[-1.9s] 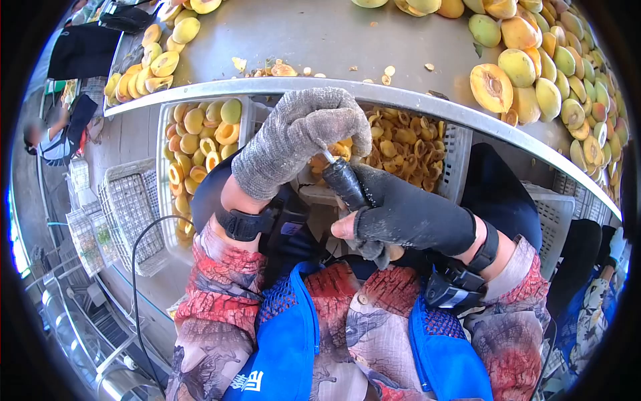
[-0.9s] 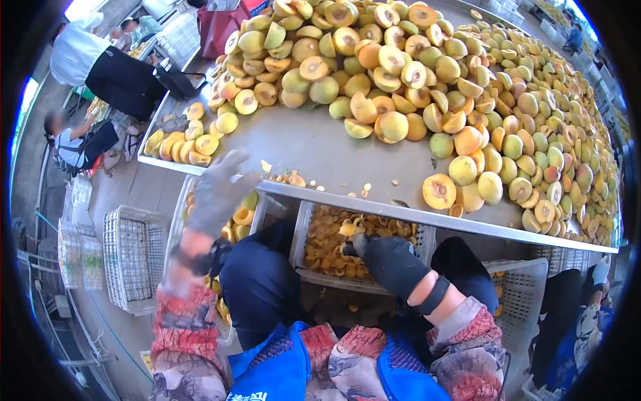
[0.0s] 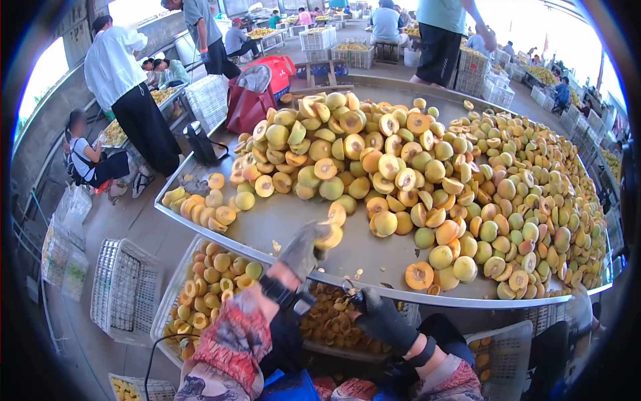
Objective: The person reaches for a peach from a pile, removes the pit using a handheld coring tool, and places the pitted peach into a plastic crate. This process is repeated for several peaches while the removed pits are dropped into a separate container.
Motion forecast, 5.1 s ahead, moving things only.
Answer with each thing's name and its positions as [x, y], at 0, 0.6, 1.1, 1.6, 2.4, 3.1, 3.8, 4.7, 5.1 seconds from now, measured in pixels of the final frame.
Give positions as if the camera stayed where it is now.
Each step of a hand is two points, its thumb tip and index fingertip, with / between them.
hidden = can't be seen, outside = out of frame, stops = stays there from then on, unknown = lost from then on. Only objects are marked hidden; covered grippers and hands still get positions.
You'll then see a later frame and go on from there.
black-handled coring tool: [355, 297] [344, 280] [339, 283] [334, 293] [362, 271] [339, 285] [332, 296] [330, 315] [332, 315]
yellow-green peach half: [329, 237] [319, 261] [328, 272] [331, 280] [345, 273] [329, 274] [333, 280] [342, 289] [330, 285]
peach pit with yellow flesh: hidden [319, 262] [331, 273] [331, 281] [332, 278] [333, 275] [333, 282] hidden hidden
left hand: [325, 228]/[330, 232] [303, 240]/[326, 244] [327, 260]/[335, 258] [318, 262]/[335, 265] [325, 259]/[338, 253] [315, 259]/[327, 257] [319, 265]/[335, 266] [343, 285]/[347, 285] [347, 290]/[347, 287]
right hand: [349, 314]/[356, 291] [338, 298]/[348, 280] [339, 300]/[344, 288] [334, 309]/[334, 294] [346, 283]/[355, 266] [337, 302]/[343, 282] [329, 309]/[329, 290] [322, 332]/[329, 307] [321, 331]/[322, 309]

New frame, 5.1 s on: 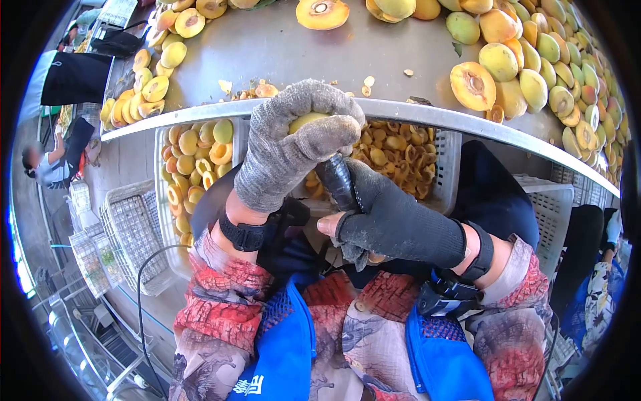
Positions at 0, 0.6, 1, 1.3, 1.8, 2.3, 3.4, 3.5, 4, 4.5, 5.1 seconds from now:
black-handled coring tool: [337, 181] [333, 193] [340, 190] [339, 186] [370, 160] [367, 147] [355, 115] [352, 118] [346, 140] [343, 158] [342, 176]
yellow-green peach half: [309, 124] [314, 127] [310, 122] [270, 107] hidden hidden hidden hidden hidden hidden hidden
orange peach half: [322, 12] [322, 12] [322, 12] [322, 12] [322, 12] [329, 12] [323, 98] [322, 102] [321, 119] [323, 126] [320, 119]
peach pit with yellow flesh: hidden hidden hidden [320, 172] [347, 150] hidden hidden hidden hidden hidden hidden
left hand: [353, 127]/[352, 117] [362, 139]/[362, 124] [345, 130]/[360, 120] [207, 65]/[296, 63] [172, 183]/[164, 172] [325, 22]/[309, 2] [283, 65]/[321, 59] [281, 67]/[321, 59] [274, 89]/[315, 71] [289, 96]/[326, 87] [317, 132]/[333, 88]
right hand: [323, 223]/[316, 170] [317, 244]/[325, 213] [338, 247]/[338, 221] [345, 210]/[334, 173] [401, 168]/[390, 150] [376, 171]/[378, 145] [360, 146]/[360, 108] [357, 151]/[357, 110] [349, 180]/[342, 143] [339, 189]/[341, 154] [332, 218]/[334, 167]

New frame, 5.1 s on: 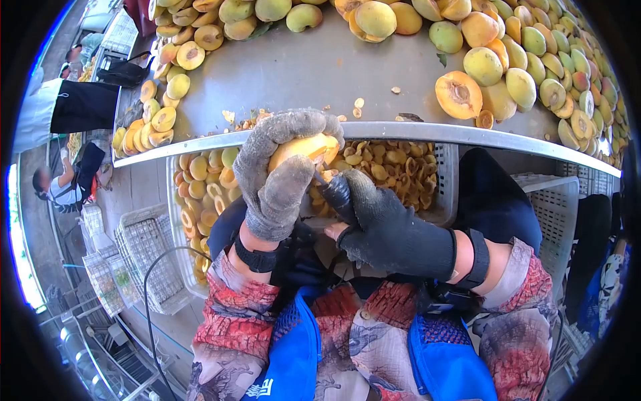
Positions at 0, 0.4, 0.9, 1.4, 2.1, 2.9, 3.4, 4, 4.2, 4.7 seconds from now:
black-handled coring tool: [338, 195] [339, 197] [340, 195] [352, 201] [355, 195] [342, 189] [322, 198] [310, 209] stops
orange peach half: [303, 151] [306, 154] [309, 153] [316, 157] [316, 164] [306, 145] [287, 151] [287, 150] [284, 153] [276, 158]
left hand: [302, 163]/[316, 121] [317, 163]/[318, 124] [312, 157]/[320, 123] [340, 167]/[324, 129] [342, 159]/[326, 129] [332, 150]/[326, 127] [312, 159]/[312, 134] [302, 170]/[297, 141] [298, 178]/[299, 159] [285, 176]/[305, 154]
right hand: [331, 234]/[330, 187] [336, 233]/[338, 186] [333, 230]/[333, 178] [332, 229]/[333, 195] [336, 222]/[335, 186] [327, 223]/[325, 190] [310, 238]/[308, 199] [300, 247]/[303, 216] [306, 256]/[309, 227] [306, 261]/[311, 233]

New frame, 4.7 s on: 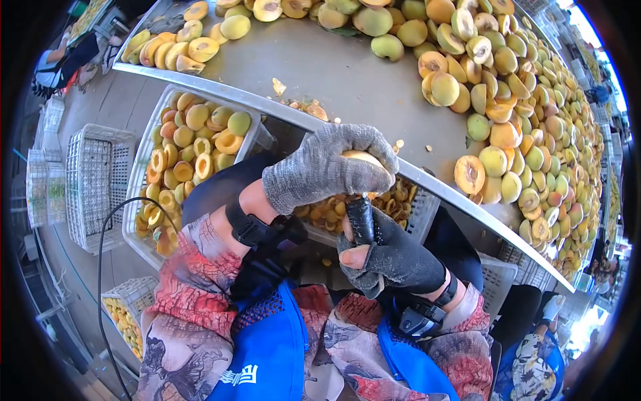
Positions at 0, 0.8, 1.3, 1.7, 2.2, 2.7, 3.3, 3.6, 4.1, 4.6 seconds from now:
black-handled coring tool: [361, 219] [363, 227] [379, 206] [404, 198] [373, 179] [345, 172] [343, 170] [340, 177] [341, 180] [336, 181]
orange peach half: [364, 162] [372, 173] [351, 142] [333, 132] hidden hidden hidden hidden hidden hidden
left hand: [386, 185]/[389, 172] [393, 189]/[394, 185] [328, 86]/[372, 113] [332, 101]/[349, 105] [131, 129]/[130, 127] [149, 159]/[145, 152] [151, 158]/[149, 149] [157, 160]/[155, 146] [161, 180]/[152, 172] [152, 185]/[147, 179]
right hand: [343, 259]/[351, 235] [351, 268]/[356, 247] [369, 232]/[380, 194] [371, 219]/[385, 187] [354, 208]/[362, 185] [331, 201]/[338, 180] [330, 200]/[335, 180] [324, 211]/[331, 187] [326, 212]/[333, 187] [322, 210]/[328, 186]

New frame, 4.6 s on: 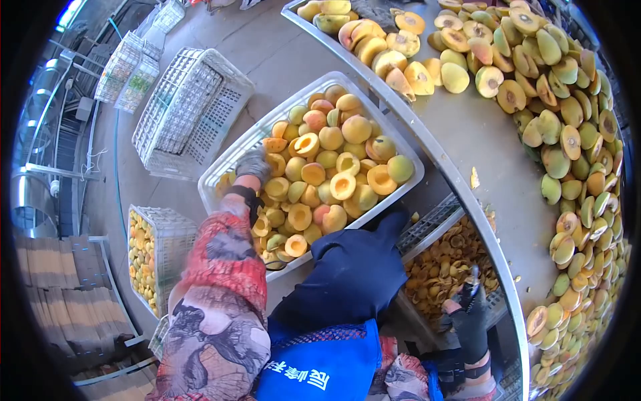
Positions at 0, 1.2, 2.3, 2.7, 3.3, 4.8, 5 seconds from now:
black-handled coring tool: [470, 289] [467, 290] [433, 348] [470, 371] [522, 311] [512, 309] [509, 312]
large orange peach half: [536, 321] [536, 321] [537, 324] [571, 290] [536, 303] [530, 300] [522, 303]
left hand: [267, 161]/[262, 151] [316, 148]/[304, 126] [532, 323]/[551, 304] [568, 300]/[569, 282] [544, 288]/[545, 280] [549, 273]/[544, 271] [544, 274]/[536, 278]
right hand: [446, 305]/[461, 288] [445, 309]/[455, 291] [437, 355]/[444, 347] [471, 382]/[461, 372] [502, 325]/[523, 310] [495, 322]/[519, 307] [503, 323]/[514, 312]

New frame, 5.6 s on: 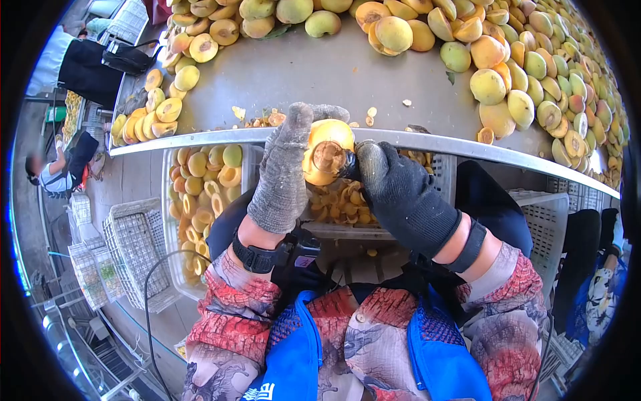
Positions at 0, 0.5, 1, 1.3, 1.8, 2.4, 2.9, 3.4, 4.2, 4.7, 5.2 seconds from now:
black-handled coring tool: [348, 165] [348, 164] [350, 158] [353, 163] [351, 184] [350, 200] [351, 200] [363, 195] [352, 212] [352, 208] [353, 218]
large orange peach half: [327, 151] [328, 154] [329, 138] [327, 141] [332, 160] [332, 172] [335, 165] [332, 151] [334, 160] [333, 153] [332, 165]
left hand: [303, 114]/[332, 119] [302, 108]/[337, 114] [294, 100]/[334, 100] [311, 101]/[335, 97] [342, 131]/[353, 126] [338, 142]/[350, 138] [338, 137]/[348, 137] [361, 169]/[359, 137] [362, 183]/[367, 152] [362, 164]/[365, 147] [355, 178]/[368, 148]
right hand: [365, 177]/[359, 155] [369, 178]/[362, 158] [361, 188]/[353, 155] [357, 196]/[351, 155] [351, 213]/[351, 177] [339, 228]/[339, 184] [340, 233]/[335, 192] [347, 232]/[349, 192] [337, 250]/[348, 226] [338, 253]/[351, 229] [349, 270]/[358, 244]

